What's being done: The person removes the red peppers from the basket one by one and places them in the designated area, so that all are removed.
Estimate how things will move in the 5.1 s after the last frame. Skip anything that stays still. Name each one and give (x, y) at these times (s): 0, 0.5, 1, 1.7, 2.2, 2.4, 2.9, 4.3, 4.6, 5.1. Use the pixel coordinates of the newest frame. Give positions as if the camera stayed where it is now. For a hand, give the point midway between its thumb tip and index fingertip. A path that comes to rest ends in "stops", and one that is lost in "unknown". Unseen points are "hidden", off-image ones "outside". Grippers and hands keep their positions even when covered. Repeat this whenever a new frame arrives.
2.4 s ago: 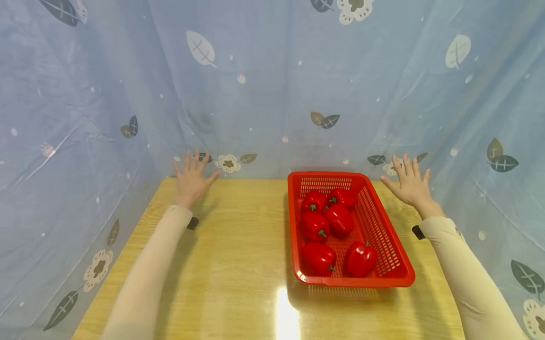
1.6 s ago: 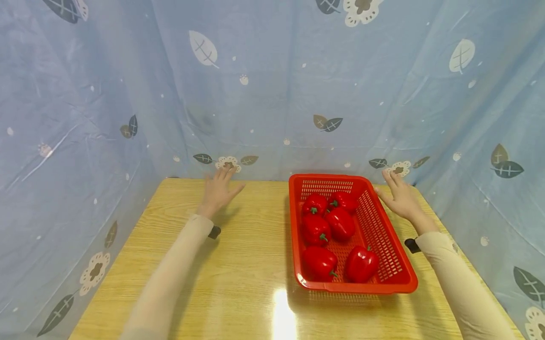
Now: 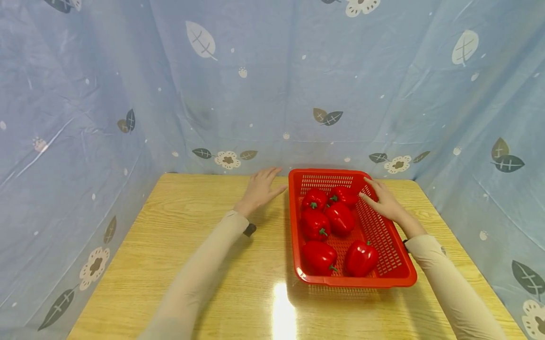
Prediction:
left hand: (286, 176) (299, 178) (313, 187) (321, 191) (322, 193) (321, 194) (319, 196) (320, 193) (320, 192) (319, 188)

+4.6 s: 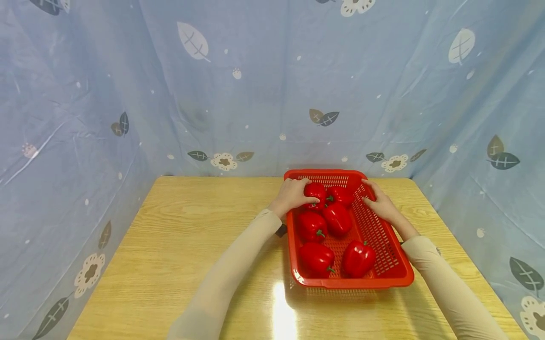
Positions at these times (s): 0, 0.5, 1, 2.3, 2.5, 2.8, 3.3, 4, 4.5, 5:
red bell pepper: (314, 195) (313, 192) (312, 188) (304, 183) (304, 183) (302, 181) (297, 179) (287, 180) (278, 181) (271, 184)
left hand: (317, 192) (316, 189) (315, 186) (305, 180) (305, 180) (302, 180) (297, 177) (287, 178) (277, 180) (270, 182)

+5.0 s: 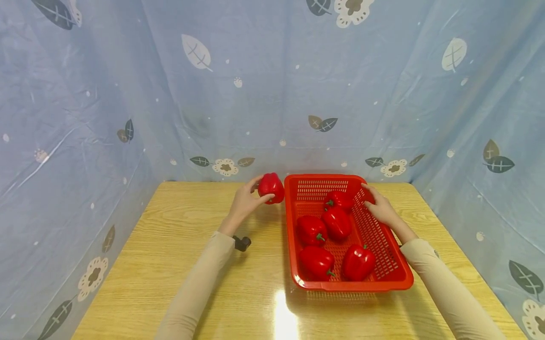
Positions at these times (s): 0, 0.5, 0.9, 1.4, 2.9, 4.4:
red bell pepper: (271, 188) (263, 191) (255, 194) (246, 197) (214, 205) (202, 205)
left hand: (270, 186) (263, 188) (255, 191) (245, 195) (212, 202) (201, 203)

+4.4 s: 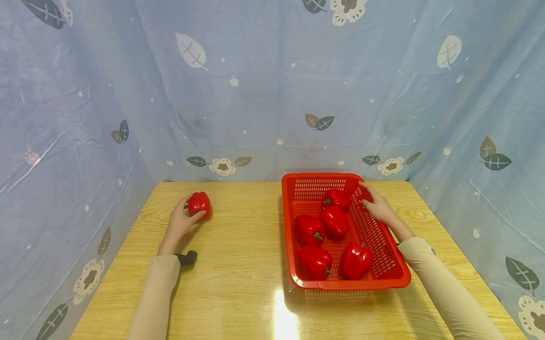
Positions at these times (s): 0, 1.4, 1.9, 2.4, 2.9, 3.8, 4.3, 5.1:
left hand: (198, 203) (196, 198) (199, 195) (201, 192) (209, 189) (235, 186) (248, 184) (271, 183)

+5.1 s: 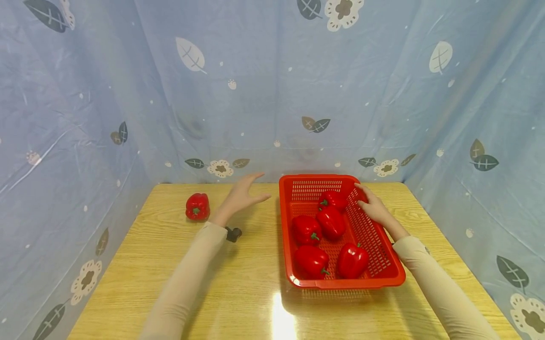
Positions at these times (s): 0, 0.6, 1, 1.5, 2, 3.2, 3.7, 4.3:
left hand: (268, 184) (281, 188) (290, 193) (298, 199) (307, 204) (316, 217) (316, 222) (315, 229)

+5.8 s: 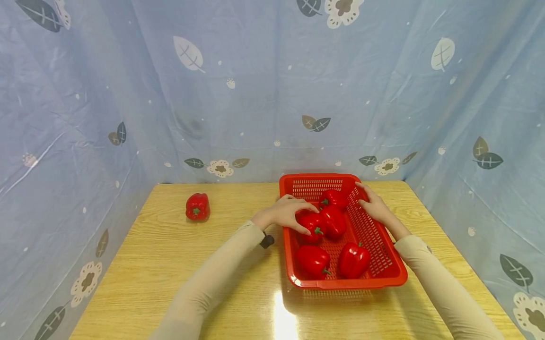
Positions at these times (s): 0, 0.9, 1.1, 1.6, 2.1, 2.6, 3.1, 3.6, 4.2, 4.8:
red bell pepper: (311, 226) (312, 224) (312, 223) (313, 222) (313, 218) (310, 211) (303, 204) (295, 200) (284, 197) (273, 197)
left hand: (317, 225) (316, 221) (316, 220) (317, 219) (316, 216) (313, 208) (304, 200) (296, 196) (285, 193) (273, 194)

